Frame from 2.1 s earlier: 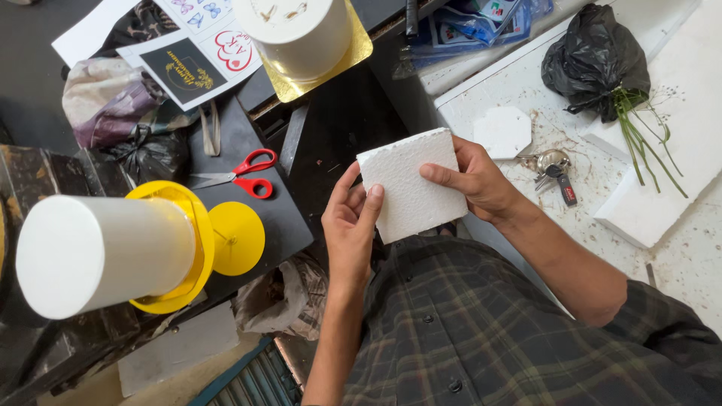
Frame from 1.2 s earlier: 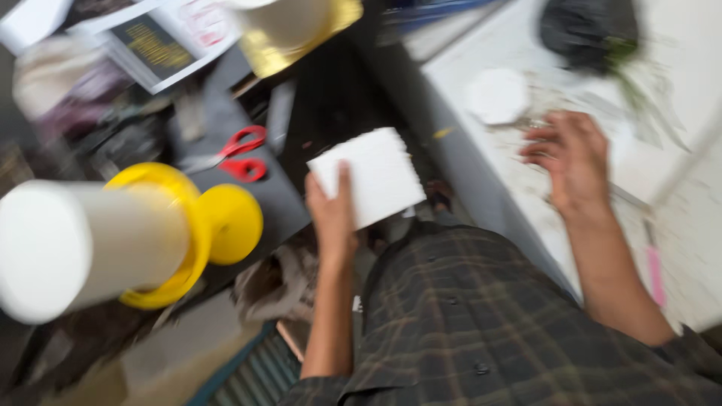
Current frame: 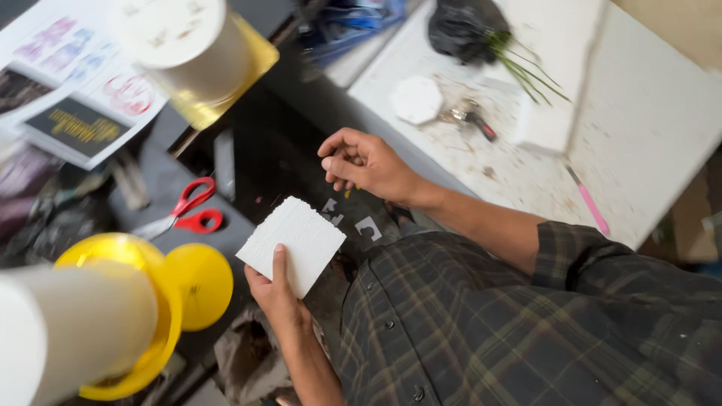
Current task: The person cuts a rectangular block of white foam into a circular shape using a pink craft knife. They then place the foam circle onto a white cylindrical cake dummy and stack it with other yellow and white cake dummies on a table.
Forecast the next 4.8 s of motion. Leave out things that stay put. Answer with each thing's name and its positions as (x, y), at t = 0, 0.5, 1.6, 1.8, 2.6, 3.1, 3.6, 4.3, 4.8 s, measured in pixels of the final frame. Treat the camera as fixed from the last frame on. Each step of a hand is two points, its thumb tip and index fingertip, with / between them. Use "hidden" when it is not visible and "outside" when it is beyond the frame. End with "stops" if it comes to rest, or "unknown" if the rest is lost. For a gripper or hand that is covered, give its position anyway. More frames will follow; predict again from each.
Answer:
square white foam block: (292, 246) (353, 184) (482, 177) (519, 191) (544, 194) (537, 192) stops
pink craft knife: (589, 202) (589, 202) (585, 197) (606, 208) (598, 201) (585, 189) (582, 187) (583, 186) (582, 193)
left hand: (279, 248)/(264, 242) (346, 179)/(333, 170) (473, 169)/(461, 163) (515, 186)/(495, 174) (561, 216)/(565, 189) (553, 208)/(558, 186) (546, 207)/(552, 187) stops
right hand: (331, 164)/(326, 157) (514, 147)/(514, 140) (579, 211)/(579, 205) (598, 224)/(597, 211) (596, 208)/(596, 201) (581, 197)/(583, 192) (579, 195)/(580, 191) (581, 196)/(582, 191) (582, 205)/(583, 201)

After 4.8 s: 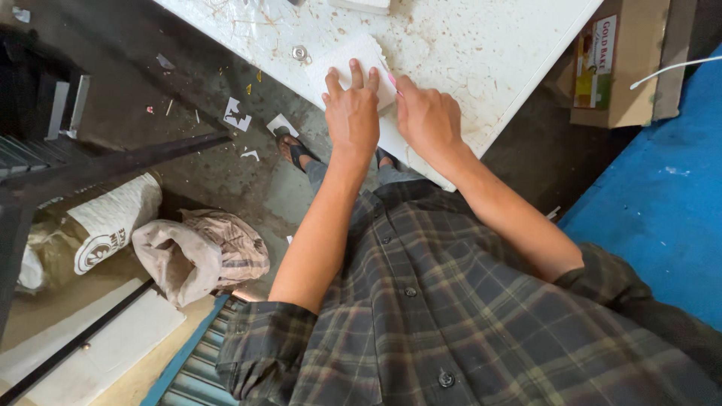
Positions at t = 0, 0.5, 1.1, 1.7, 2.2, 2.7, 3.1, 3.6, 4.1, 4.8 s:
square white foam block: (351, 73) (352, 71) (354, 71) (357, 70) (353, 84) (373, 96) (388, 107) (354, 131) (350, 132) (368, 104)
pink craft knife: (390, 77) (392, 76) (400, 92) (413, 114) (424, 117) (449, 133) (462, 84) (458, 91) (438, 107) (404, 99)
left hand: (365, 101)/(372, 68) (363, 102)/(372, 66) (367, 98)/(373, 65) (369, 100)/(375, 68) (366, 110)/(309, 80) (363, 113)/(330, 94) (374, 123)/(351, 100) (340, 164)/(337, 128) (329, 137)/(308, 117) (392, 119)/(376, 79)
right hand: (396, 94)/(399, 88) (399, 99)/(401, 90) (410, 116)/(409, 104) (420, 134)/(415, 114) (426, 128)/(428, 114) (456, 145)/(456, 131) (436, 106)/(440, 102) (424, 111)/(415, 112) (437, 122)/(435, 109) (407, 112)/(411, 106)

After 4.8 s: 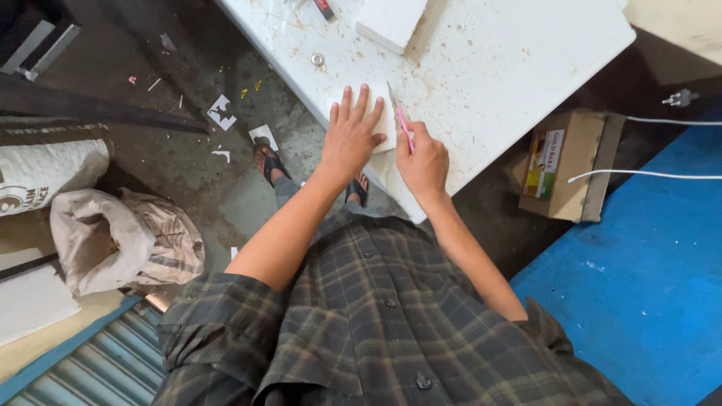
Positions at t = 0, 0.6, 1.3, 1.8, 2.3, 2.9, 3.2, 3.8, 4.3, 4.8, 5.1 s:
square white foam block: (368, 120) (363, 118) (365, 121) (369, 117) (370, 116) (359, 124) (367, 125) (392, 120) (399, 148) (393, 143) (349, 139)
pink craft knife: (402, 121) (399, 119) (401, 121) (408, 132) (411, 143) (432, 132) (436, 106) (460, 95) (498, 106) (506, 106) (458, 114)
left hand: (384, 140)/(381, 100) (383, 139)/(381, 98) (383, 137)/(380, 96) (384, 137)/(380, 95) (384, 135)/(381, 95) (353, 136)/(338, 124) (354, 120)/(342, 97) (386, 141)/(365, 114) (376, 155)/(371, 134) (387, 164)/(364, 130) (336, 139)/(328, 135)
right hand: (402, 133)/(406, 129) (398, 133)/(400, 129) (399, 138)/(403, 139) (405, 151)/(407, 154) (406, 163)/(407, 159) (429, 154)/(431, 150) (437, 126)/(438, 124) (448, 119)/(443, 112) (483, 136)/(468, 129) (490, 130)/(480, 123) (452, 127)/(453, 129)

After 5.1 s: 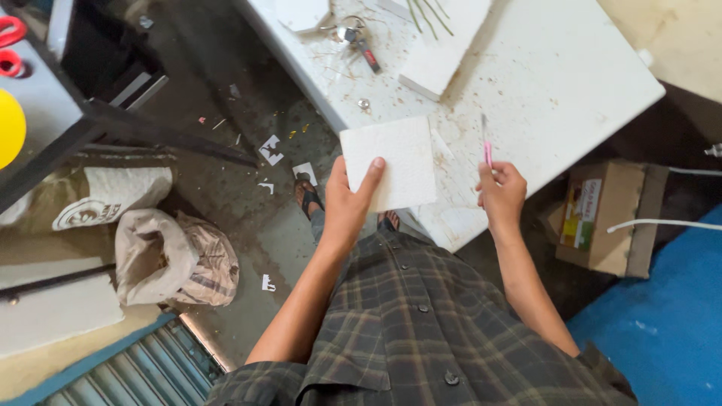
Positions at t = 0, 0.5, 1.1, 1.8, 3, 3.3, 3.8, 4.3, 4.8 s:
square white foam block: (389, 165) (322, 150) (185, 77) outside outside outside outside outside outside
pink craft knife: (487, 150) (478, 145) (369, 130) hidden hidden hidden hidden hidden hidden
left hand: (379, 163)/(371, 161) (313, 150)/(282, 131) (134, 83)/(136, 65) outside outside outside outside outside outside
right hand: (482, 164)/(483, 167) (451, 150)/(481, 133) (191, 52)/(205, 18) outside outside outside outside outside outside

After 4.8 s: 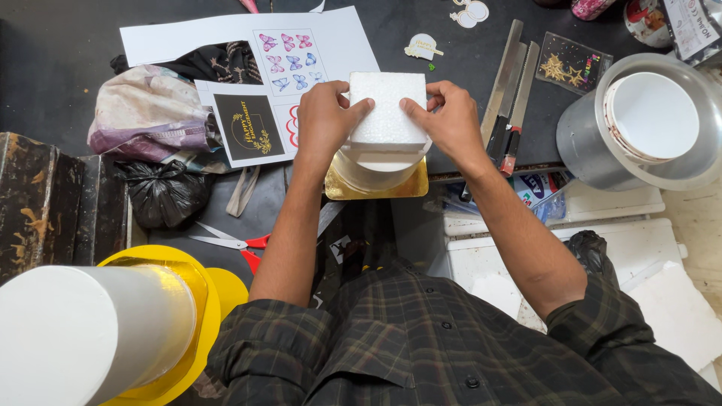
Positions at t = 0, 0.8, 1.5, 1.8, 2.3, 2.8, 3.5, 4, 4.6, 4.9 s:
square white foam block: (387, 112) (380, 112) (380, 113) (380, 113) (380, 115) (380, 113) (383, 138) stops
tall white cake dummy on yellow stand: (113, 336) (113, 336) (113, 336) (113, 336) (113, 336) (113, 336) (113, 336) (113, 336) (113, 336) (117, 320)
left hand: (371, 105)/(351, 94) (377, 99)/(374, 68) (376, 98)/(374, 69) (377, 98)/(374, 70) (376, 100)/(373, 71) (376, 100)/(373, 71) (330, 161)/(318, 144) (331, 222)/(326, 210) outside/(152, 385) outside/(102, 363)
right hand: (403, 105)/(422, 91) (390, 98)/(387, 69) (388, 98)/(386, 70) (388, 97)/(385, 71) (386, 98)/(385, 73) (386, 99)/(384, 73) (351, 80)/(349, 46) (338, 89)/(337, 56) (201, 217)/(191, 230) (149, 223)/(132, 248)

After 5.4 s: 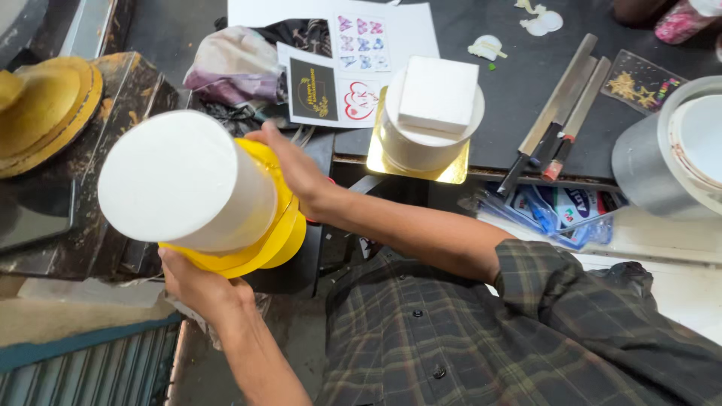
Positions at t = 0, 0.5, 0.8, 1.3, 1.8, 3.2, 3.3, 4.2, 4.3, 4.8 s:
tall white cake dummy on yellow stand: (214, 194) (369, 27) outside outside outside outside outside outside outside outside
left hand: (156, 250)/(174, 222) (278, 29)/(311, 19) outside outside outside outside outside outside outside outside
right hand: (268, 125)/(241, 140) outside outside outside outside outside outside outside outside outside

